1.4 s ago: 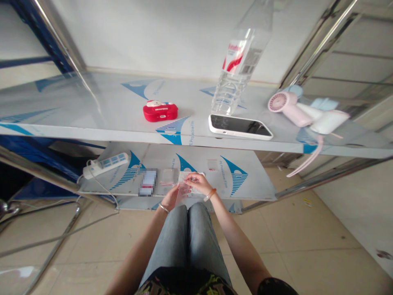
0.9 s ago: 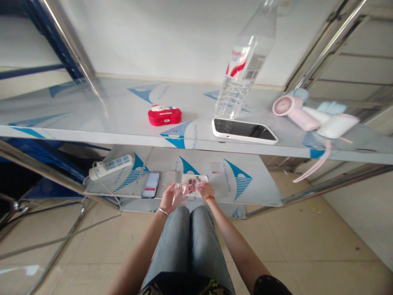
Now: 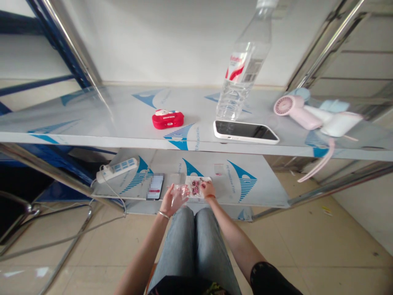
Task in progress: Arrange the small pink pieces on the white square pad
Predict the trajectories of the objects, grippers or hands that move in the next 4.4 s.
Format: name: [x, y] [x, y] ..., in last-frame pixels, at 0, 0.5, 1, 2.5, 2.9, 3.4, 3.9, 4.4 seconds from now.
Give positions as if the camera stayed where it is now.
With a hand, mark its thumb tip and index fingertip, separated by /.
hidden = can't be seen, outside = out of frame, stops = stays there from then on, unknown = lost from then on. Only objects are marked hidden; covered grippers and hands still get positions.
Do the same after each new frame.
small clear plastic bag: [180, 195] [182, 195] [190, 191] [186, 192] [185, 192] [192, 190] [188, 191] [187, 191]
left hand: [174, 184]/[185, 186] [178, 184]/[188, 187] [187, 182]/[195, 185] [181, 183]/[192, 186] [181, 183]/[192, 186] [188, 181]/[198, 184] [184, 181]/[196, 184] [182, 181]/[194, 183]
right hand: [202, 185]/[201, 186] [199, 177]/[198, 178] [197, 173]/[196, 172] unknown

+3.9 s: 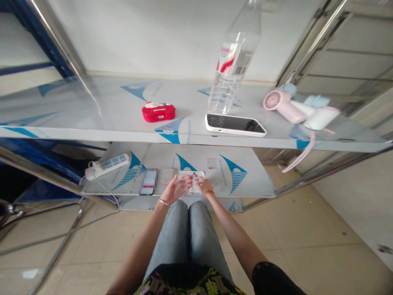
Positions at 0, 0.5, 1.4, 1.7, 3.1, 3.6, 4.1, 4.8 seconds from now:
right hand: [197, 183]/[199, 183] [197, 182]/[197, 182] [195, 173]/[194, 174] unknown

